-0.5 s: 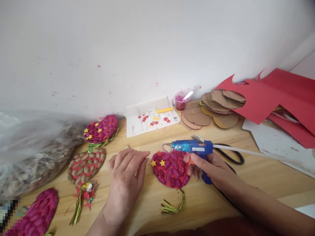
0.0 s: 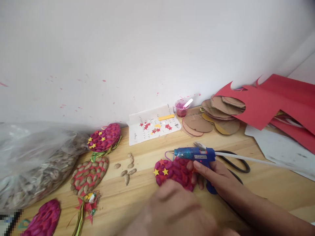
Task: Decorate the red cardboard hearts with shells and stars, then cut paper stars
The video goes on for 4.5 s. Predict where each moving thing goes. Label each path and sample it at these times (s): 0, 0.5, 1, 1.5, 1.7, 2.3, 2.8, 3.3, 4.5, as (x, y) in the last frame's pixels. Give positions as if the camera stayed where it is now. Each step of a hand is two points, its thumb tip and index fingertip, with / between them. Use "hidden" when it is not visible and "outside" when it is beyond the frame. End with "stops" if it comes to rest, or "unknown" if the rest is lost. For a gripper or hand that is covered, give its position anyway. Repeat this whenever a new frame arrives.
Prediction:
blue hot glue gun: (198, 155) (198, 155) (198, 155) (198, 155) (197, 154) (197, 156) (200, 188) (190, 194) (187, 193)
small yellow star: hidden hidden hidden hidden hidden (151, 131) (154, 181) (155, 186) (155, 187)
left hand: (178, 235)/(188, 229) (153, 151)/(158, 139) (154, 126)/(154, 126) (152, 127)/(152, 126) (150, 126)/(152, 125) (151, 128)/(150, 127) (153, 178)/(154, 169) (153, 186)/(157, 176) (153, 186)/(157, 178)
right hand: (193, 162)/(192, 173) (193, 161)/(194, 172) (194, 160)/(195, 174) (193, 161)/(194, 173) (193, 161)/(194, 174) (193, 162)/(193, 174) (197, 201)/(191, 196) (188, 207)/(182, 192) (185, 205)/(181, 189)

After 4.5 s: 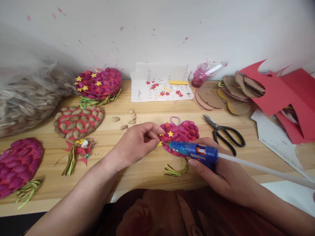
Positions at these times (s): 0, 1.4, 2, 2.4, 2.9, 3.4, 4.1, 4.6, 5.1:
blue hot glue gun: (196, 152) (215, 128) (217, 130) (216, 132) (214, 132) stops
left hand: (159, 143)/(164, 136) (160, 141)/(162, 134) (154, 145)/(155, 147) (157, 146)/(154, 149) (161, 142)/(159, 144) (160, 142)/(158, 144) (148, 159)/(162, 153) (149, 159)/(168, 151) (150, 158)/(169, 148)
right hand: (193, 161)/(189, 149) (209, 134)/(201, 142) (210, 137)/(204, 144) (209, 138)/(204, 146) (208, 139)/(204, 148) (207, 139)/(202, 148) (206, 140)/(202, 148) (207, 140)/(201, 145) (206, 140)/(202, 148)

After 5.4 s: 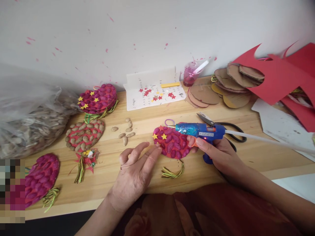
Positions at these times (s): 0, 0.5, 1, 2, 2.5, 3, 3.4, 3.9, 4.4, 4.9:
blue hot glue gun: (202, 132) (205, 131) (206, 130) (209, 127) (209, 127) (207, 128) (207, 128) (206, 130) (204, 155) (201, 158)
small yellow star: hidden hidden hidden hidden hidden hidden (158, 92) (158, 113) (163, 137) (163, 140)
left hand: (147, 161)/(160, 150) (142, 155)/(156, 144) (143, 158)/(159, 147) (154, 95)/(154, 97) (157, 93)/(157, 93) (155, 91)/(155, 91) (156, 90)/(155, 92) (158, 109)/(152, 112) (162, 136)/(162, 134) (161, 141)/(164, 139)
right hand: (196, 139)/(194, 149) (198, 138)/(195, 146) (199, 138)/(194, 143) (204, 133)/(195, 140) (203, 132)/(198, 144) (202, 133)/(198, 144) (202, 133)/(198, 144) (200, 136)/(198, 146) (199, 164)/(194, 158) (197, 167)/(193, 161)

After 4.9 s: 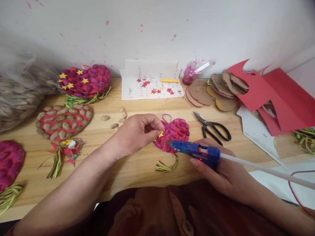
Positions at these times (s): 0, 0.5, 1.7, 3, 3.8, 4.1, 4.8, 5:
blue hot glue gun: (198, 152) (197, 150) (199, 147) (207, 120) stops
small yellow star: (161, 134) (161, 135) (161, 137) (167, 143) (167, 142) stops
left hand: (159, 134)/(162, 133) (159, 135)/(162, 134) (160, 136)/(163, 135) (166, 142)/(166, 142) (164, 141)/(166, 136) (162, 139)/(166, 136) (157, 153)/(167, 143) (157, 153)/(167, 144)
right hand: (193, 161)/(189, 154) (193, 159)/(191, 154) (194, 158)/(192, 157) (202, 122)/(197, 132) (201, 124)/(196, 133) stops

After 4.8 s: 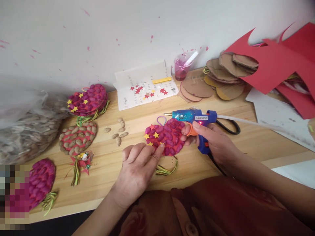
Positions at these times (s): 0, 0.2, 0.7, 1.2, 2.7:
left hand: (155, 157)/(163, 147) (154, 157)/(162, 148) (155, 159)/(162, 147) (156, 160)/(162, 149) (148, 157)/(151, 156)
right hand: (192, 122)/(189, 134) (192, 123)/(188, 133) (192, 123)/(188, 133) (192, 123)/(188, 133) (198, 120)/(191, 130)

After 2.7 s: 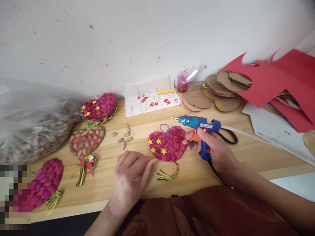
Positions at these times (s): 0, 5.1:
red heart with magenta shells and tassel: (168, 144) (95, 103)
left hand: (151, 161)/(153, 161) (109, 113)/(67, 101)
right hand: (197, 129)/(191, 138) (195, 135)/(190, 141)

